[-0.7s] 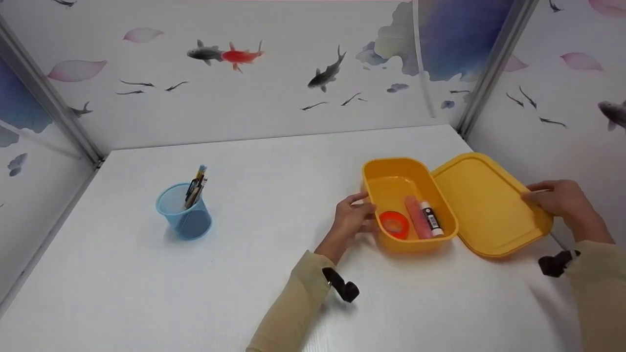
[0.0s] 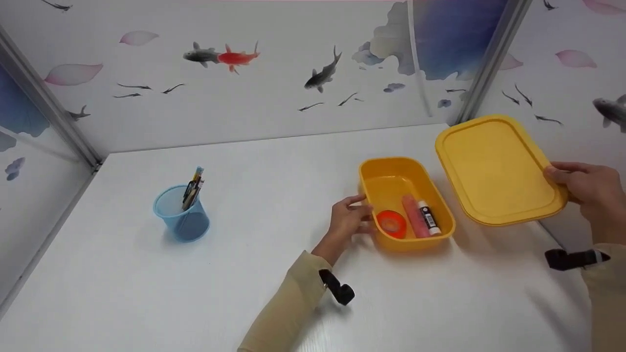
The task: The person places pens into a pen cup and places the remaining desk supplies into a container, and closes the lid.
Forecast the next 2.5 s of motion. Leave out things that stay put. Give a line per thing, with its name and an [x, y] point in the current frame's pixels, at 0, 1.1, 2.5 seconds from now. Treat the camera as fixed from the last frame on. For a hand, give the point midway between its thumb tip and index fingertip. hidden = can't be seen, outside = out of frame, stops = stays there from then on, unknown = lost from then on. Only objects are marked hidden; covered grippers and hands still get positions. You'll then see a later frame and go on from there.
yellow plastic lid: [501, 170] [431, 173] [406, 199]
left hand: [373, 202] [386, 169] [372, 189]
right hand: [552, 167] [475, 174] [443, 200]

